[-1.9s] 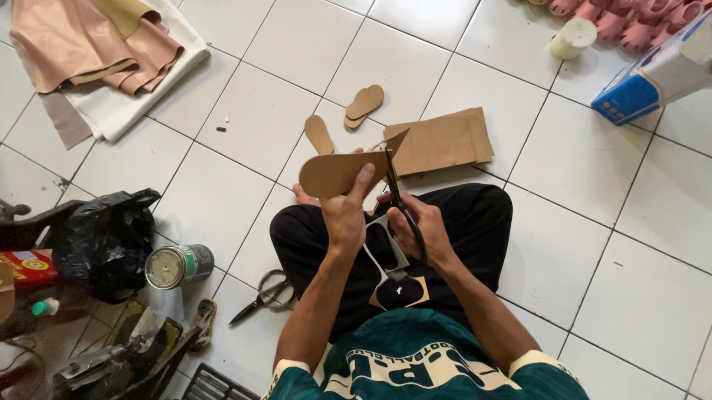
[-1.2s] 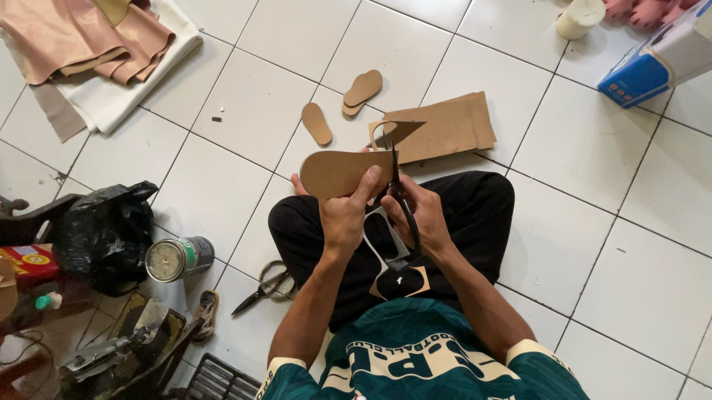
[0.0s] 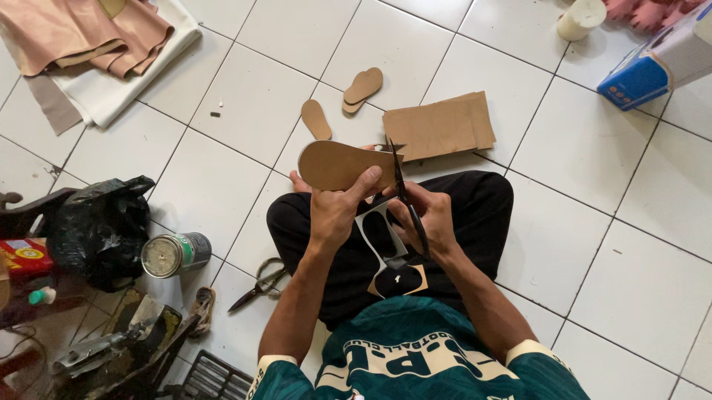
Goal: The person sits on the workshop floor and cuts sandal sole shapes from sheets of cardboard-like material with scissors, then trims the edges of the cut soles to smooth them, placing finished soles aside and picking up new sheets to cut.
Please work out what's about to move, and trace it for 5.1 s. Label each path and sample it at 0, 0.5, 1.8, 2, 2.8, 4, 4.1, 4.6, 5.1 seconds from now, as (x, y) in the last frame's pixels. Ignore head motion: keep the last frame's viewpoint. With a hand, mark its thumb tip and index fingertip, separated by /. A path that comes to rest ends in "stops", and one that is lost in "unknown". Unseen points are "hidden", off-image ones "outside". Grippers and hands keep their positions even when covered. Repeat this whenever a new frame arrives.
large black scissors: (404, 194) (391, 195) (401, 194) (400, 193) (401, 198) (407, 197) (400, 198) (402, 201) (418, 213)
brown cardboard sole: (345, 168) (336, 155) (343, 161) (343, 159) (343, 148) (326, 171) (329, 176) (335, 183) (333, 188)
left hand: (373, 171)/(370, 151) (364, 157)/(359, 143) (373, 170)/(373, 155) (372, 172)/(370, 159) (368, 169)/(364, 159) (351, 167)/(352, 154) (353, 173)/(355, 159) (363, 182)/(361, 170) (364, 199)/(358, 183)
right hand: (389, 203)/(387, 196) (378, 200)/(378, 174) (386, 202)/(384, 193) (385, 203)/(384, 195) (385, 209)/(385, 204) (390, 210)/(388, 194) (388, 217)/(384, 196) (386, 220)/(386, 198) (403, 234)/(407, 191)

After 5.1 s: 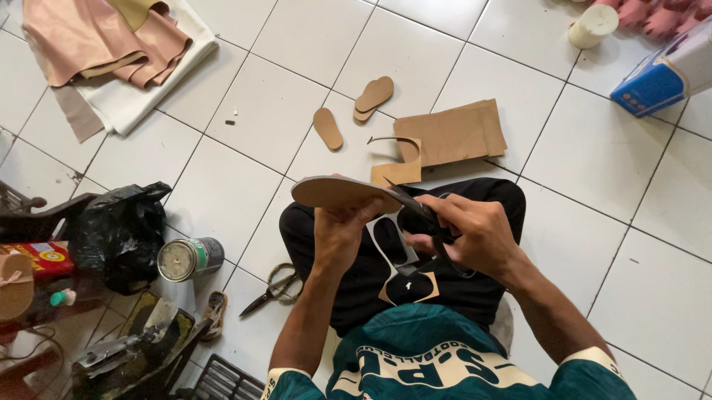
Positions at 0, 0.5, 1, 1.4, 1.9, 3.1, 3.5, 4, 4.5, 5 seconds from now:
large black scissors: (429, 219) (441, 210) (442, 156) (434, 169) (477, 209) (456, 233) (442, 234) (411, 218) (414, 213) (418, 216)
brown cardboard sole: (345, 194) (345, 182) (397, 200) (392, 215) (312, 114) (324, 135) stops
rectangular brown cardboard piece: (395, 173) (395, 173) (395, 173) (395, 173) (395, 173) (415, 171) (404, 185) (359, 190) (367, 186) (373, 182)
left hand: (376, 205)/(370, 189) (358, 189)/(363, 182) (397, 217)/(404, 209) (388, 205)/(379, 183) (331, 126)/(313, 128) (401, 140)/(400, 145) (368, 153)/(365, 140) (364, 173)/(354, 151) (375, 174)/(363, 146) (375, 172)/(361, 143)
right hand: (414, 240)/(418, 198) (422, 224)/(423, 200) (407, 174)/(417, 153) (411, 188)/(416, 167) (456, 214)/(457, 206) (428, 229)/(438, 215) (431, 234)/(425, 229) (404, 224)/(400, 202) (403, 222)/(399, 204) (409, 227)/(407, 222)

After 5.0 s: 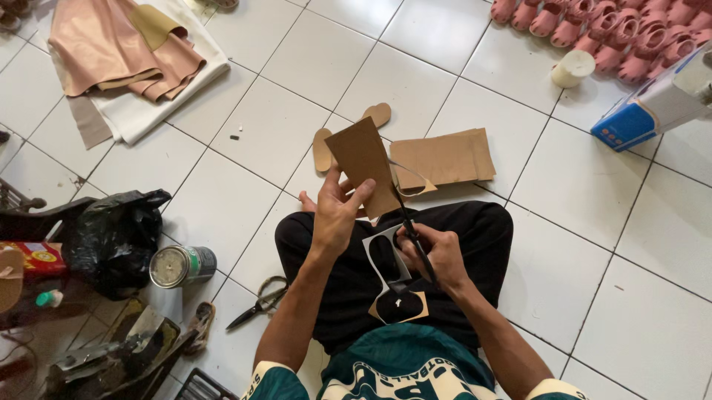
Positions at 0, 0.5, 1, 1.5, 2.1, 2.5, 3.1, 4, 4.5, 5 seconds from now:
large black scissors: (409, 230) (416, 235) (418, 236) (426, 244) (410, 249) (415, 249) (420, 249) (418, 243) stops
rectangular brown cardboard piece: (364, 168) (376, 182) (377, 182) (387, 193) (376, 194) (383, 200) (383, 204) (384, 209) (387, 215) (390, 219)
left hand: (370, 184)/(358, 157) (384, 198)/(372, 172) (380, 186)/(369, 163) (392, 201)/(379, 174) (372, 186)/(367, 172) (380, 196)/(373, 178) (384, 198)/(377, 180) (382, 194)/(379, 180) (385, 200)/(383, 189) (388, 204)/(387, 195)
right hand: (401, 241)/(399, 236) (405, 238)/(400, 233) (407, 239)/(405, 236) (407, 237)/(409, 234) (401, 251)/(398, 241) (393, 240)/(393, 217) (393, 241)/(398, 205) (396, 246)/(400, 226) stops

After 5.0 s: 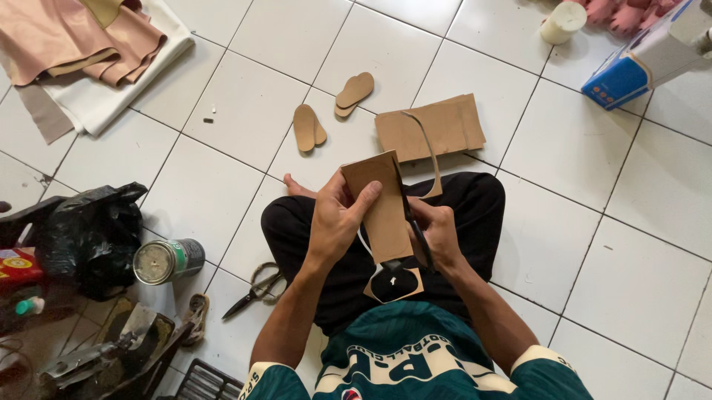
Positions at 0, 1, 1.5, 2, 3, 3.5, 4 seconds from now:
large black scissors: (411, 219) (413, 217) (415, 218) (415, 217) (387, 194) (392, 192) (398, 193)
rectangular brown cardboard piece: (379, 207) (380, 219) (382, 223) (377, 221) (347, 178) (352, 185) (351, 186)
left hand: (377, 186)/(375, 175) (384, 197)/(382, 185) (387, 200)/(385, 188) (387, 198)/(383, 189) (358, 164)/(283, 167) (369, 176)/(346, 158) (372, 178)/(341, 154)
right hand: (395, 218)/(391, 202) (399, 220)/(393, 200) (402, 223)/(395, 203) (404, 226)/(398, 213) (375, 197)/(375, 177) (376, 193)/(376, 175) (381, 198)/(384, 197)

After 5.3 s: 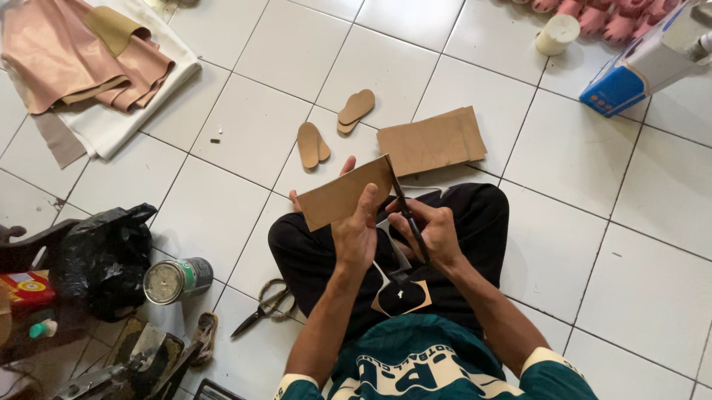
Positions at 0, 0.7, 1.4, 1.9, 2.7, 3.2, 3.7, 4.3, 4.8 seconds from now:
rectangular brown cardboard piece: (345, 194) (346, 194) (344, 194) (347, 190) (347, 182) (346, 175) (347, 165) (354, 167) (358, 164)
left hand: (370, 186)/(352, 159) (371, 186)/(356, 167) (371, 188)/(360, 167) (374, 190)/(368, 166) (373, 186)/(376, 183) (372, 186)/(378, 186) (370, 181)/(368, 176) (370, 184)/(366, 172) (374, 183)/(369, 166)
right hand: (388, 217)/(388, 208) (380, 207)/(382, 189) (385, 209)/(384, 197) (391, 215)/(388, 204) (390, 212)/(387, 198) (390, 217)/(387, 207) (389, 221)/(390, 216) (390, 219)/(387, 205) (394, 222)/(392, 214)

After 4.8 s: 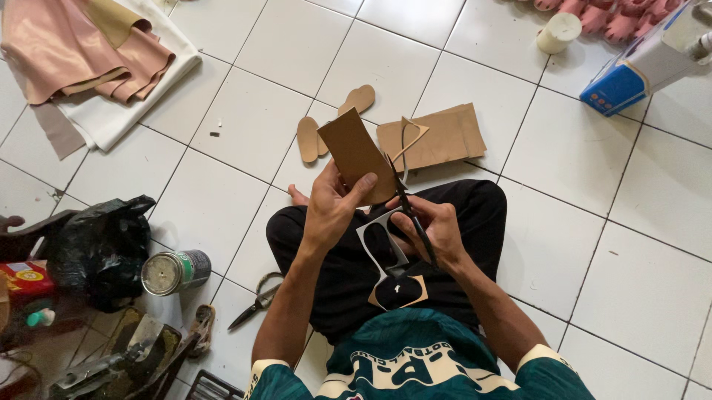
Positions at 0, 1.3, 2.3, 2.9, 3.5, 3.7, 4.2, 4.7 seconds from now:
large black scissors: (407, 209) (403, 210) (399, 216) (407, 216) (410, 224) (409, 223) (417, 228) (420, 227)
rectangular brown cardboard piece: (357, 158) (362, 166) (359, 172) (373, 183) (376, 185) (374, 187) (384, 202) (388, 200)
left hand: (372, 177)/(368, 160) (369, 178)/(364, 157) (357, 173)/(355, 156) (375, 184)/(372, 172) (377, 180)/(373, 161) (364, 169)/(360, 152) (376, 183)/(373, 167) (381, 180)/(377, 164)

